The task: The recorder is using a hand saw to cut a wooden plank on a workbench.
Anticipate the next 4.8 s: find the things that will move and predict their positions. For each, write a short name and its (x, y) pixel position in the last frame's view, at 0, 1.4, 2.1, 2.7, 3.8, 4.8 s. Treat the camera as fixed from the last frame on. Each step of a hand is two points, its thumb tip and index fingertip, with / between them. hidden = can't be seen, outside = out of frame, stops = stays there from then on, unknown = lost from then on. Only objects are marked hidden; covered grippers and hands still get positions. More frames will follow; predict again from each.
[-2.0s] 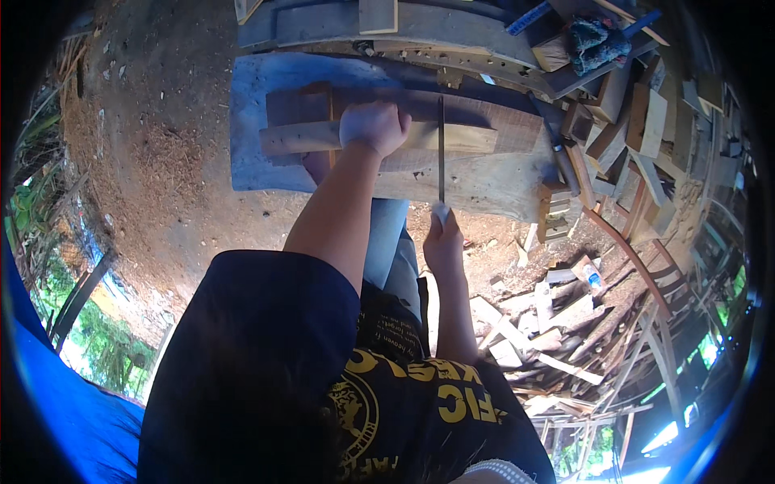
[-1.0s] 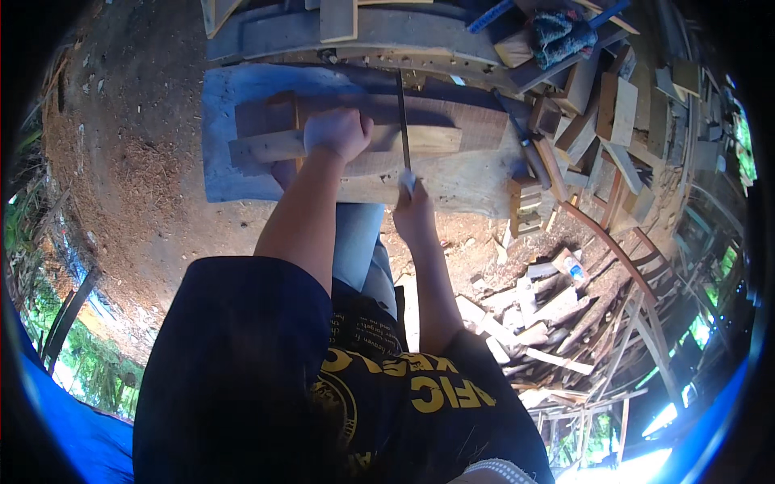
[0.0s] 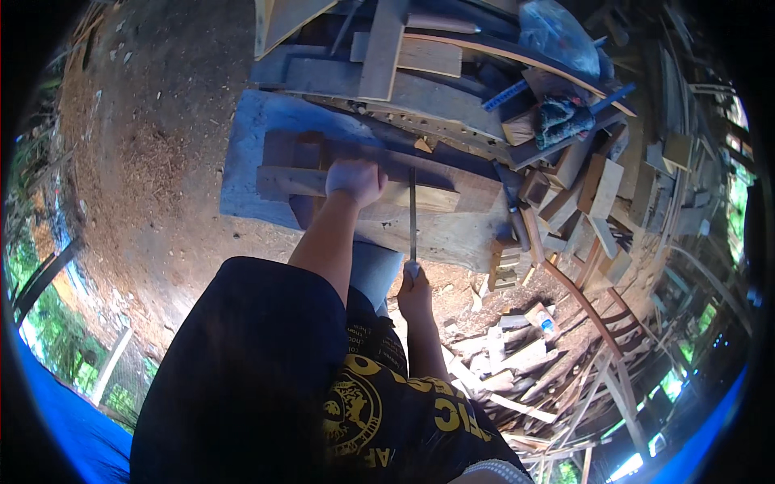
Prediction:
hacksaw blade with white wrapped grip: (413, 220) (418, 181) (412, 196) (412, 216) (414, 185) (427, 184)
right hand: (406, 267)/(410, 259) (406, 233)/(410, 226) (408, 242)/(413, 235) (403, 264)/(406, 256) (404, 236)/(407, 231) (411, 241)/(413, 237)

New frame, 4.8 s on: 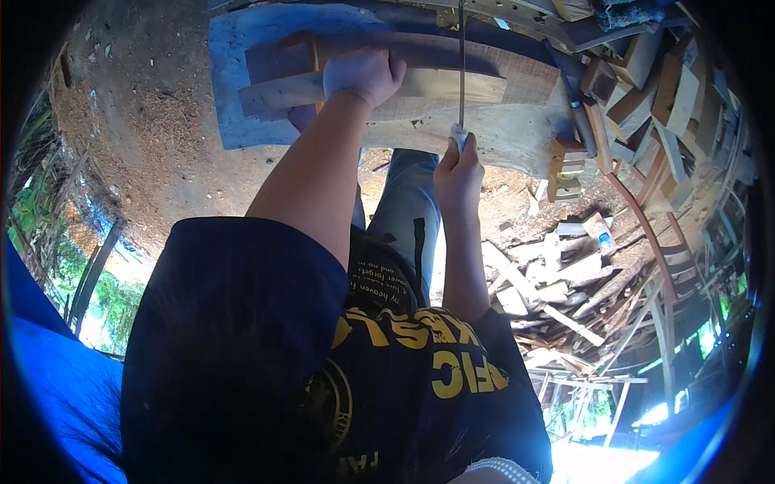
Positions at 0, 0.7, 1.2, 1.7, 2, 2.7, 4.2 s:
hacksaw blade with white wrapped grip: (461, 70) (482, 104) (450, 85) (450, 88) (450, 89) (443, 92) (436, 91)
right hand: (449, 142)/(452, 137) (460, 162)/(465, 158) (441, 150)/(442, 147) (441, 154)/(444, 149) (442, 157)/(445, 151) (435, 170)/(439, 160) (430, 161)/(436, 149)

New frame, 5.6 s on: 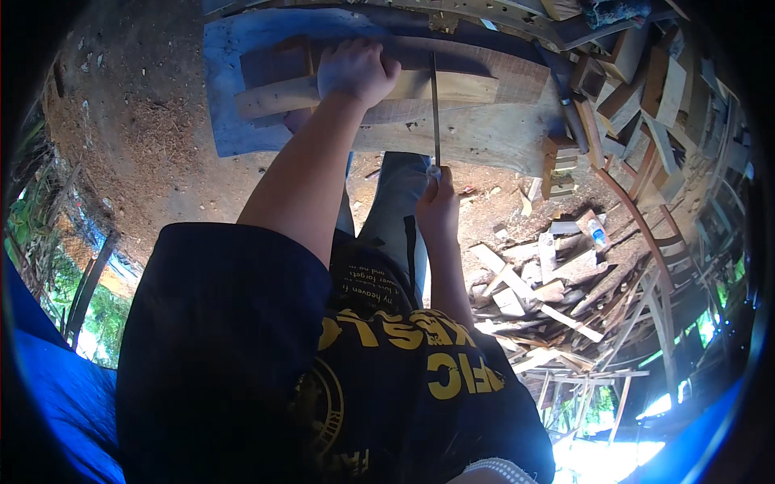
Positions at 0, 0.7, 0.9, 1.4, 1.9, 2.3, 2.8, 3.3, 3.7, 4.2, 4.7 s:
hacksaw blade with white wrapped grip: (436, 114) (431, 71) (433, 109) (431, 108) (433, 101) (438, 101) (430, 96) (442, 122) (438, 92) (440, 97) (444, 111)
left hand: (389, 59)/(373, 57) (393, 55)/(371, 21) (390, 58)/(369, 26) (387, 58)/(367, 29) (389, 58)/(370, 30) stops
right hand: (433, 173)/(433, 164) (427, 141)/(429, 135) (433, 171)/(433, 165) (432, 170)/(434, 162) (433, 161)/(434, 154) (434, 158)/(434, 150) (422, 170)/(427, 152) (436, 183)/(441, 169) (439, 156)/(439, 148) (440, 158)/(438, 149) (438, 171)/(436, 167)

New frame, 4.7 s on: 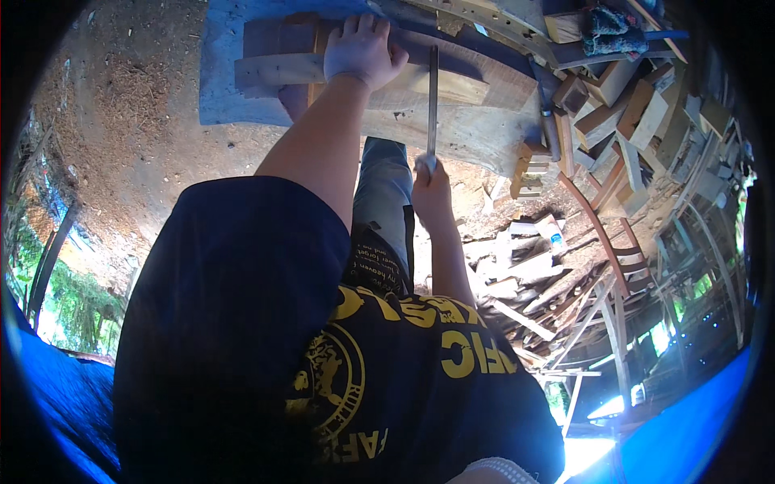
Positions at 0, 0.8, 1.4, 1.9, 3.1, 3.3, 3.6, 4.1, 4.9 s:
hacksaw blade with white wrapped grip: (432, 106) (436, 64) (432, 108) (432, 103) (425, 111) (423, 109) (428, 90) (424, 94) (432, 80)
right hand: (420, 162)/(417, 157) (427, 120)/(423, 122) (419, 160)/(420, 154) (417, 155)/(417, 149) (411, 164)/(419, 156) (412, 165)/(418, 158) (415, 147)/(419, 142) (410, 147)/(414, 142) (418, 137)/(420, 131)

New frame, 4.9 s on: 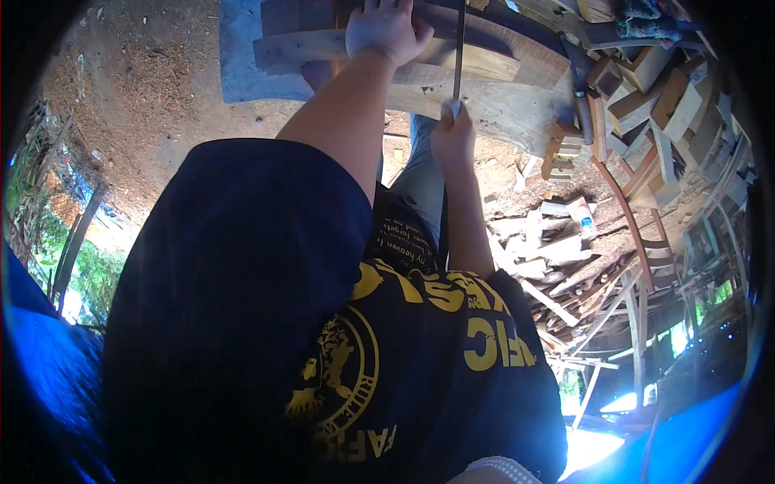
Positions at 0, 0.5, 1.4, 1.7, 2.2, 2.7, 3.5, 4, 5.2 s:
hacksaw blade with white wrapped grip: (459, 53) (456, 61) (460, 52) (465, 54) (460, 51) (463, 33) (461, 40) stops
right hand: (446, 111)/(448, 105) (448, 114)/(450, 108) (451, 103)/(453, 98) (454, 109)/(457, 104) (454, 103)/(454, 101) (454, 91)/(455, 90) (450, 95)/(452, 90) stops

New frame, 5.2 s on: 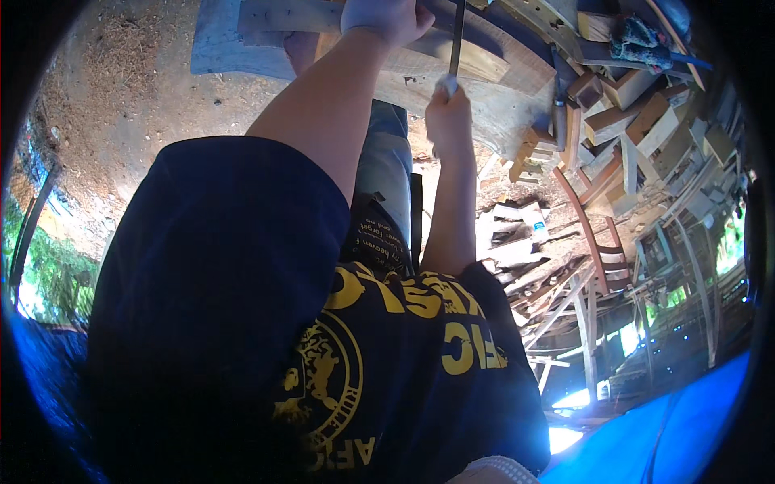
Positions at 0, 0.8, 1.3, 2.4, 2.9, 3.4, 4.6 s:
hacksaw blade with white wrapped grip: (457, 39) (442, 67) (447, 49) (441, 83) (441, 77) (444, 68) (439, 79)
right hand: (436, 93)/(435, 91) (422, 119)/(421, 114) (423, 103)/(422, 98) (423, 135)/(421, 132) (422, 129)/(423, 124) (424, 118)/(423, 113) (418, 127)/(415, 123)

